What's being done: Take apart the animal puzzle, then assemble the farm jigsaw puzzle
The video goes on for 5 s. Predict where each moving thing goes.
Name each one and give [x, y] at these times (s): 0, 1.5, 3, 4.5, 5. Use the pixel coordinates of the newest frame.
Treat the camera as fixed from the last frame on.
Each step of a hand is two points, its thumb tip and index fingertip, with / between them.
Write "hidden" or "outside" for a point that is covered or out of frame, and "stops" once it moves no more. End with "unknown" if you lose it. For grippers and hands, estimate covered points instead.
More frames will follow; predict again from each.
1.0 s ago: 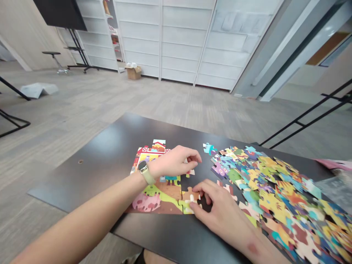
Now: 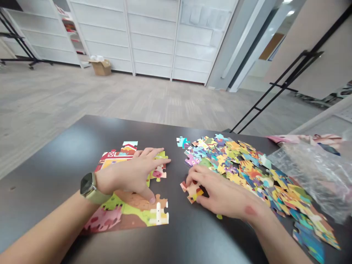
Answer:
cow-patterned puzzle piece with orange edge: [192, 191] [175, 173] stops
green and cow-patterned puzzle piece: [219, 216] [219, 216] [219, 216] [215, 208] [209, 200]
puzzle piece with two white fence posts: hidden [323, 223] [193, 220] [200, 232] [204, 240]
left hand: [153, 201]/[170, 161] [145, 185]/[167, 160] [152, 201]/[169, 162] [184, 229]/[193, 228] [181, 244]/[201, 244]
right hand: [200, 195]/[189, 192] [331, 236]/[332, 224] [207, 236]/[198, 216] [228, 216]/[208, 193] [215, 197]/[209, 192]

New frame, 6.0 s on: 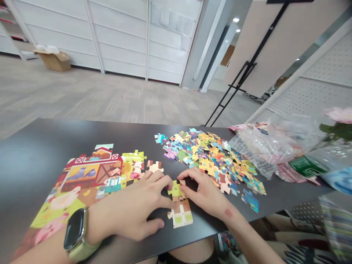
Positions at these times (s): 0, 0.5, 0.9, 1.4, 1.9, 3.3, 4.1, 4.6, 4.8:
cow-patterned puzzle piece with orange edge: [155, 166] [155, 166] [155, 166] [155, 166] [155, 168] [173, 195] [179, 184] stops
green and cow-patterned puzzle piece: [177, 190] [179, 190] [180, 188] [181, 188] [174, 173] [174, 173] [174, 173] [160, 175] [161, 182]
puzzle piece with two white fence posts: [181, 213] [181, 213] [180, 213] [181, 213] [180, 218] [176, 219] [176, 219] [182, 204] [182, 204]
left hand: [163, 225]/[182, 212] [162, 226]/[181, 215] [164, 218]/[181, 210] [175, 212]/[182, 206] [155, 177]/[162, 158] [172, 190]/[176, 189] [167, 179]/[176, 175] [156, 182]/[163, 176] [155, 185]/[165, 179]
right hand: [183, 185]/[178, 182] [193, 190]/[185, 194] [193, 220]/[184, 213] [187, 219]/[184, 208] [188, 224]/[186, 216] [186, 227]/[182, 228] [186, 225]/[179, 219] [190, 212]/[187, 207] [190, 211]/[187, 206]

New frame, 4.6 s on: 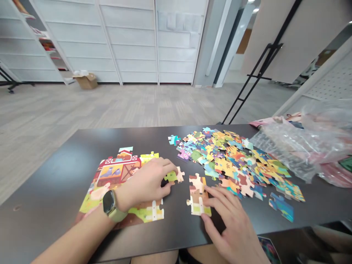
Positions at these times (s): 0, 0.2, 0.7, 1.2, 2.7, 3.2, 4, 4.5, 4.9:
green and cow-patterned puzzle piece: [175, 175] [175, 182] [177, 186] [180, 183] [171, 179] [172, 177] [172, 178] [153, 182] [152, 185]
left hand: [171, 182]/[178, 176] [170, 184]/[179, 179] [175, 193]/[185, 184] [179, 192]/[188, 191] [175, 173]/[179, 174] [171, 162]/[176, 162] [169, 178]/[176, 171] [152, 173]/[157, 172] [149, 177]/[154, 174]
right hand: [206, 213]/[203, 208] [207, 213]/[203, 207] [207, 213]/[201, 206] [208, 213]/[200, 205] [206, 215]/[192, 192] [205, 215]/[192, 192] [206, 215]/[193, 194] stops

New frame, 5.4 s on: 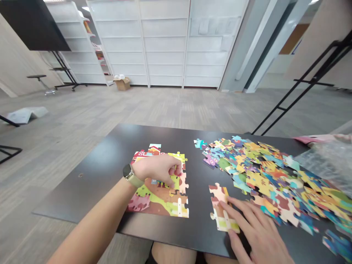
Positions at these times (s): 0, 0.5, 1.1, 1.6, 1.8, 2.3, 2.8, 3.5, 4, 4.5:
cream and reddish-brown puzzle piece: [287, 208] [287, 208] [287, 208] [287, 208] [287, 208] [287, 208] [287, 208] [295, 214] [260, 207] [200, 200]
left hand: [172, 187]/[176, 177] [174, 189]/[177, 177] [173, 178]/[176, 178] [173, 179]/[177, 178] [173, 179]/[177, 178] [173, 179]/[178, 178] [173, 179]/[178, 178] [175, 180]/[177, 179] [172, 178]/[178, 177] [205, 185]/[211, 186]
right hand: [232, 226]/[220, 203] [232, 227]/[221, 203] [232, 228]/[221, 203] [233, 228]/[221, 203] [233, 228]/[221, 203] [231, 224]/[221, 203] [235, 224]/[221, 201] [305, 225]/[298, 211] [265, 224]/[275, 211] [209, 213]/[210, 198]

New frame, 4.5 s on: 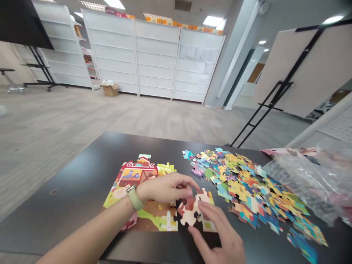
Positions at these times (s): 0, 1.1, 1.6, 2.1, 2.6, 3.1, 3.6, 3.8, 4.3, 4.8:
cream and reddish-brown puzzle piece: [189, 210] [189, 194] [184, 179] [180, 181] [179, 183] [179, 184] [178, 182] [178, 183] [178, 185] [182, 183]
left hand: [194, 194]/[199, 195] [199, 190]/[196, 169] [169, 148]/[170, 143] [168, 174]/[174, 170] [168, 180]/[179, 183] [167, 181]/[179, 187] [167, 181]/[179, 178] [167, 180]/[178, 177] [172, 179]/[176, 173] [177, 183]/[177, 170]
right hand: [197, 223]/[198, 207] [203, 197]/[198, 180] [187, 175]/[188, 176] [184, 177]/[191, 183] [184, 181]/[186, 183] [182, 180]/[180, 182] [182, 180]/[179, 183] [187, 177]/[181, 177] [191, 180]/[184, 181] [195, 177]/[194, 167]

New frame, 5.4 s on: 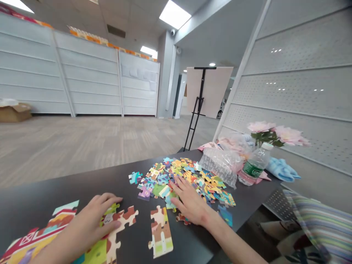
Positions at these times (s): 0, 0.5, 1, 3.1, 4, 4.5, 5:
pale blue and green puzzle piece: hidden [196, 165] hidden hidden [106, 191] [109, 195] [109, 195]
left hand: [118, 218]/[123, 202] [117, 218]/[123, 203] [115, 220]/[122, 203] [74, 199]/[82, 197] [85, 212]/[98, 203] [88, 213]/[101, 207] [94, 213]/[102, 206]
right hand: [171, 198]/[170, 182] [197, 170]/[190, 162] unknown

